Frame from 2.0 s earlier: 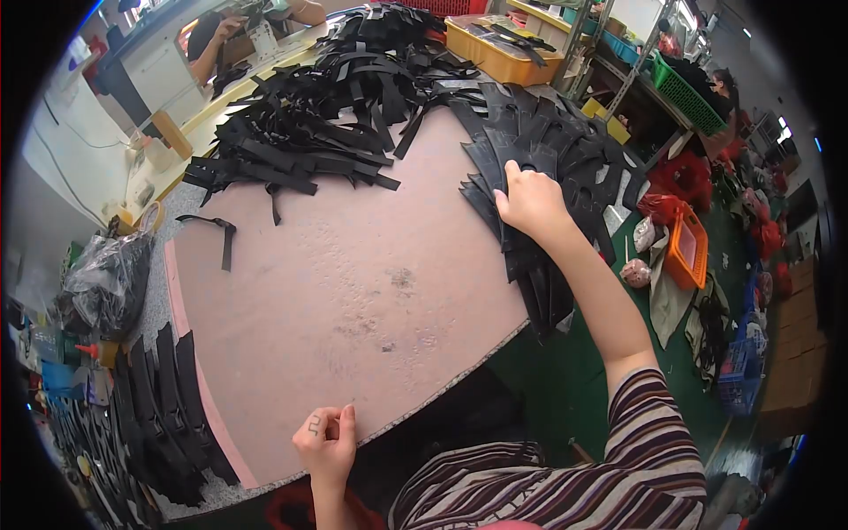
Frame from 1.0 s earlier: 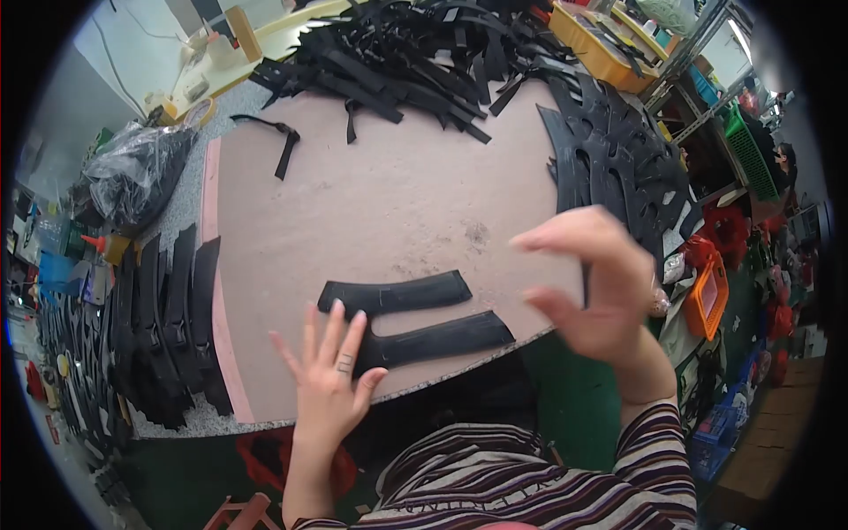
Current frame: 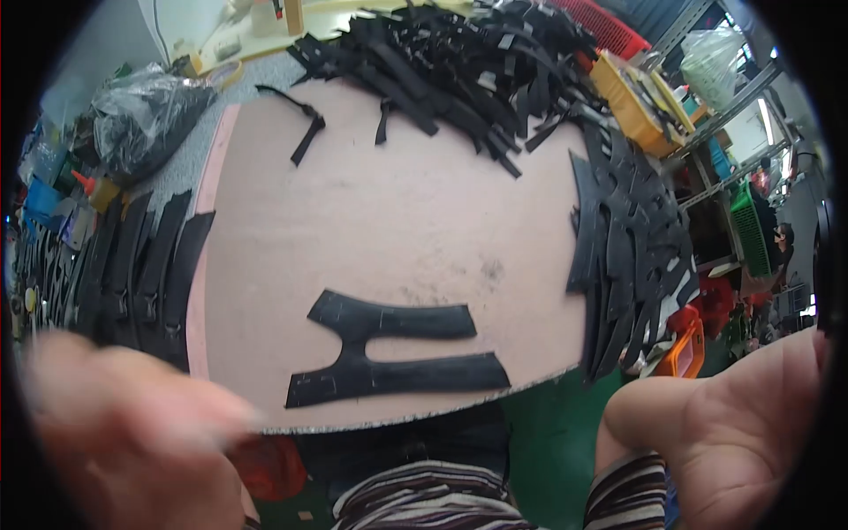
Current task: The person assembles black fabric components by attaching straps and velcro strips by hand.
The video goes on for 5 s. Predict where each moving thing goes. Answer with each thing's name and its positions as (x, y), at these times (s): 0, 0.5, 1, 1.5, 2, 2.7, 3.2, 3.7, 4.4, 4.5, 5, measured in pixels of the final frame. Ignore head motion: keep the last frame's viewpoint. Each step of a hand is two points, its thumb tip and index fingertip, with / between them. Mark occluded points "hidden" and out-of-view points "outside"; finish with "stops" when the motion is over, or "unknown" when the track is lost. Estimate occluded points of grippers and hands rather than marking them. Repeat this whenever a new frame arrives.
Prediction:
black buckle strap: (314, 117) (314, 117) (314, 117) (314, 117) (314, 117) (314, 117) (314, 117) (314, 117) (362, 200) (396, 335) (380, 443)

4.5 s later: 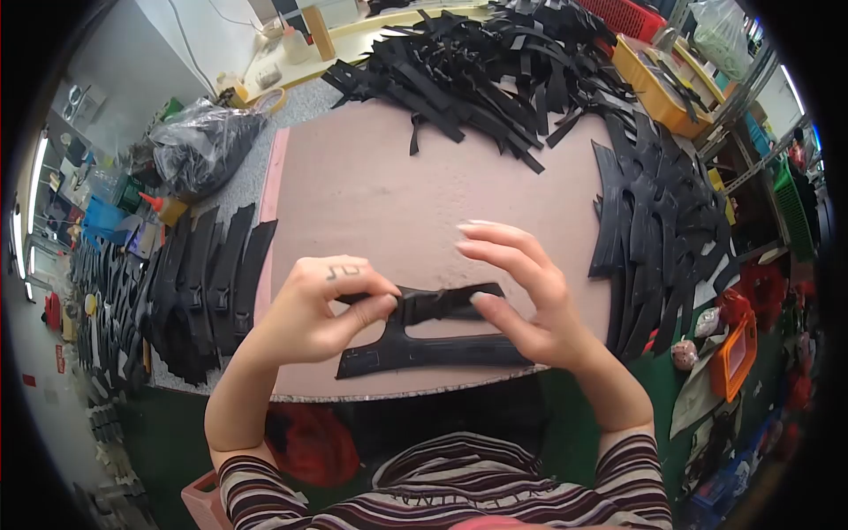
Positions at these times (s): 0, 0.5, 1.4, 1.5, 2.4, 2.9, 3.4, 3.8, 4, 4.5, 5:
black buckle strap: (413, 305) (399, 395) (401, 342) (401, 340) (405, 336) (417, 335) (424, 334) (423, 340) (391, 344) (385, 347) (378, 346)
left hand: (384, 301)/(389, 299) (361, 393)/(367, 388) (388, 351)/(381, 339) (387, 352)/(382, 339) (407, 376)/(429, 349) (452, 391)/(457, 353) (439, 381)/(457, 353) (444, 373)/(461, 340) (347, 361)/(345, 339) (366, 359)/(360, 355) (366, 357)/(356, 358)
right hand: (474, 295)/(464, 255) (433, 399)/(451, 392) (441, 350)/(458, 352) (441, 348)/(458, 351) (510, 350)/(523, 358) (517, 345)/(529, 354) (473, 394)/(470, 354) (498, 387)/(507, 350) (451, 389)/(456, 365) (419, 396)/(408, 366) (409, 392)/(396, 361)

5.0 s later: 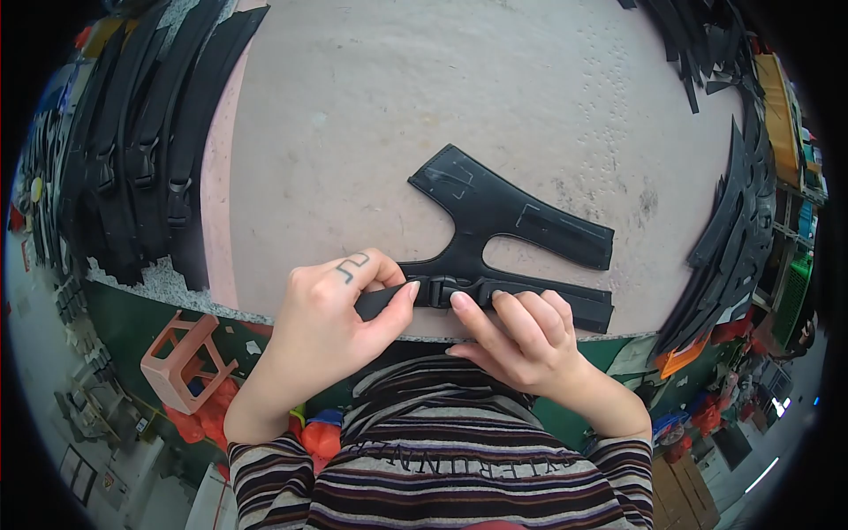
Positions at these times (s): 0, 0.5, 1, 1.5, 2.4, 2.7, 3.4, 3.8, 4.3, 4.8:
black H-shaped fabric panel: (474, 245) (474, 245) (474, 245) (474, 245) (118, 126) stops
black buckle strap: (448, 291) (453, 285) (457, 288) (447, 274) (114, 150) (118, 148) (130, 142) stops
black H-shaped fabric panel: (726, 228) (726, 228) (726, 228) (726, 228) (737, 224) (747, 176) (475, 239) stops
black buckle strap: hidden hidden hidden hidden hidden hidden outside (611, 284) (538, 369) (473, 301)
left hand: (407, 286)/(388, 286) (349, 285)/(340, 290) (378, 326)/(373, 278) (414, 216)/(408, 157) unknown
right hand: (458, 344)/(457, 302) (422, 355)/(424, 309) (403, 338)/(399, 283) (415, 330)/(410, 284) (747, 209)/(762, 218) (745, 220)/(751, 210) outside (630, 275)/(656, 287) (554, 391)/(557, 371) (536, 313)/(550, 311)

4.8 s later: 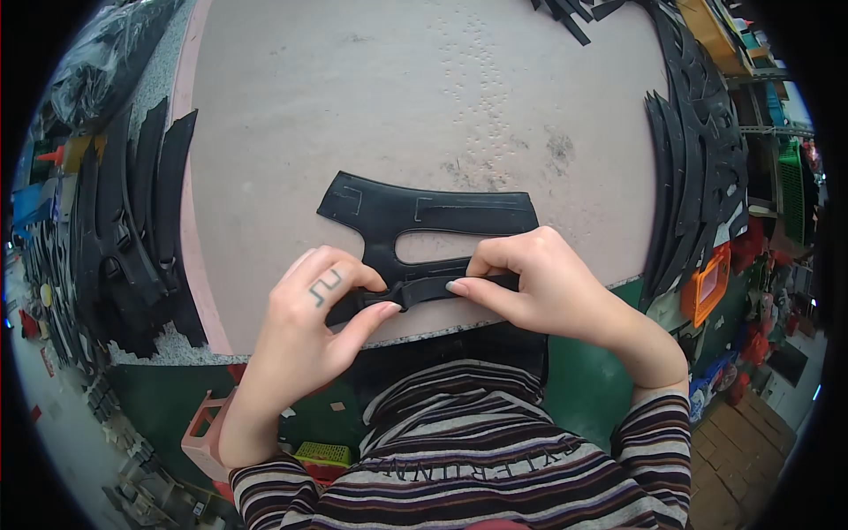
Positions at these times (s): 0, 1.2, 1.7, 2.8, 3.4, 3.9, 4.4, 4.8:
black buckle strap: (395, 294) (385, 288) (396, 282) (384, 291) (385, 297) (375, 297) (389, 291) (386, 293)
left hand: (384, 307)/(368, 286) (405, 308)/(431, 283) (412, 322)/(468, 279) (338, 312)/(336, 270) (340, 304)/(331, 304) (342, 300)/(329, 305) (308, 317)/(300, 327) (328, 340)/(319, 300)
right hand: (460, 290)/(483, 285) (536, 288)/(557, 291) (556, 275)/(569, 288) (511, 314)/(522, 281) (417, 339)/(396, 299) (395, 337)/(374, 316) (375, 361)/(356, 309) (355, 332)/(334, 294)

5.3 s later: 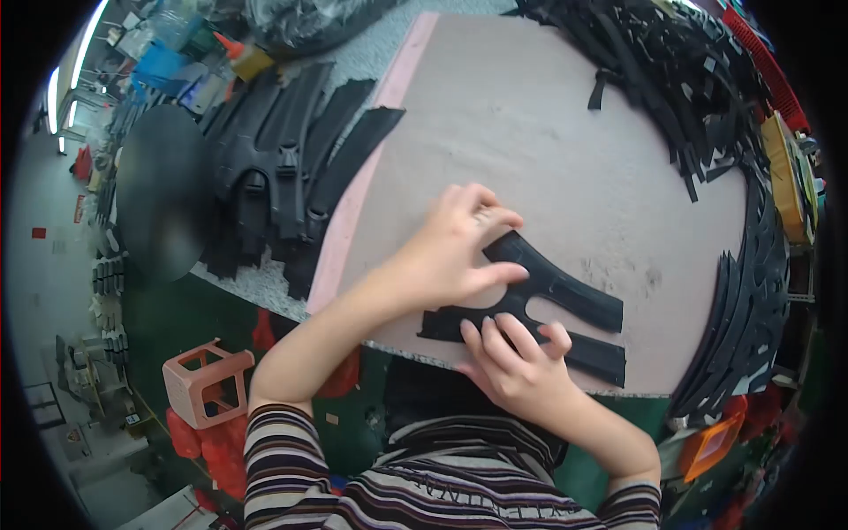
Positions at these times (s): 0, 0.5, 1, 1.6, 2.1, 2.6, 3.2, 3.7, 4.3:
black H-shaped fabric panel: (519, 299) (231, 112) (279, 121) (240, 137) (240, 137) (240, 137) hidden hidden hidden
black buckle strap: (493, 331) (207, 129) (265, 136) (231, 158) (231, 158) (231, 158) hidden hidden hidden
black H-shaped fabric panel: hidden (745, 338) (732, 340) (527, 288) (507, 298) stops
black buckle strap: hidden hidden hidden hidden (619, 62) (585, 260) (586, 374) (565, 387) (538, 420)
bunch of black buckle straps: hidden hidden hidden (695, 85) (624, 44) (605, 160) (600, 170) stops
left hand: (513, 272)/(514, 229) (168, 152)/(173, 139) (326, 153)/(337, 111) (512, 361)/(547, 300) (510, 376)/(533, 316) (533, 358)/(543, 317) (562, 373)/(578, 360) (553, 390)/(560, 376) (516, 427)/(526, 407)
right hand: (472, 361)/(475, 329) (591, 396)/(609, 376) (741, 321)/(746, 320) (608, 226)/(620, 224) (620, 52)/(620, 49) (630, 212)/(628, 199) (605, 392)/(603, 367) (576, 403)/(580, 392) (558, 427)/(555, 422)

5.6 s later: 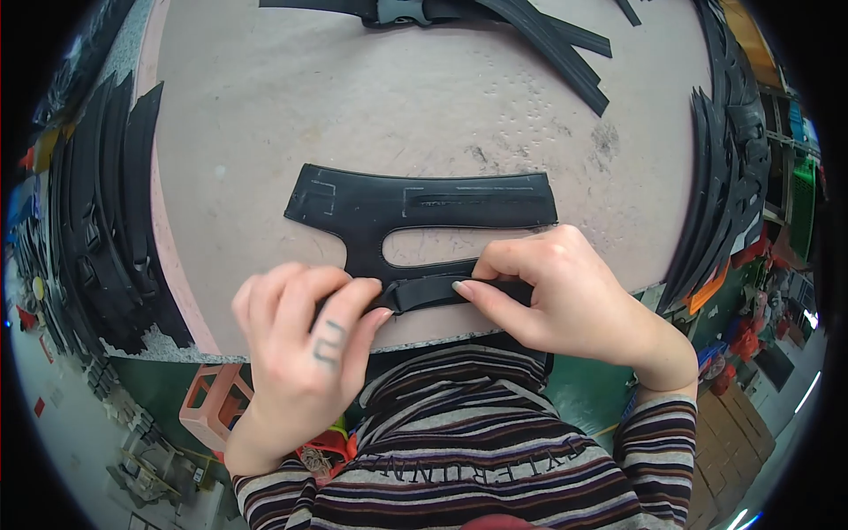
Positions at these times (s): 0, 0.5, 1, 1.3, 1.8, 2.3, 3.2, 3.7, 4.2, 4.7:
black buckle strap: (395, 294) (388, 295) (404, 291) (403, 300) (400, 293) (382, 306) (367, 306) stops
left hand: (361, 312)/(361, 297) (393, 317)/(433, 286) (423, 323)/(462, 286) (478, 323)/(517, 279) (436, 324)/(451, 279) (340, 330)/(320, 309) (322, 313)/(313, 308) (300, 335)/(288, 340) (288, 323)/(285, 334) (311, 352)/(301, 315)
right hand: (472, 293)/(494, 288) (573, 284)/(578, 295) (576, 276)/(590, 290) (586, 278)/(606, 276) (554, 306)/(564, 276) (448, 328)/(439, 314) (427, 337)/(390, 308) (398, 344)/(380, 331) (353, 363)/(321, 324) (360, 345)/(327, 310)

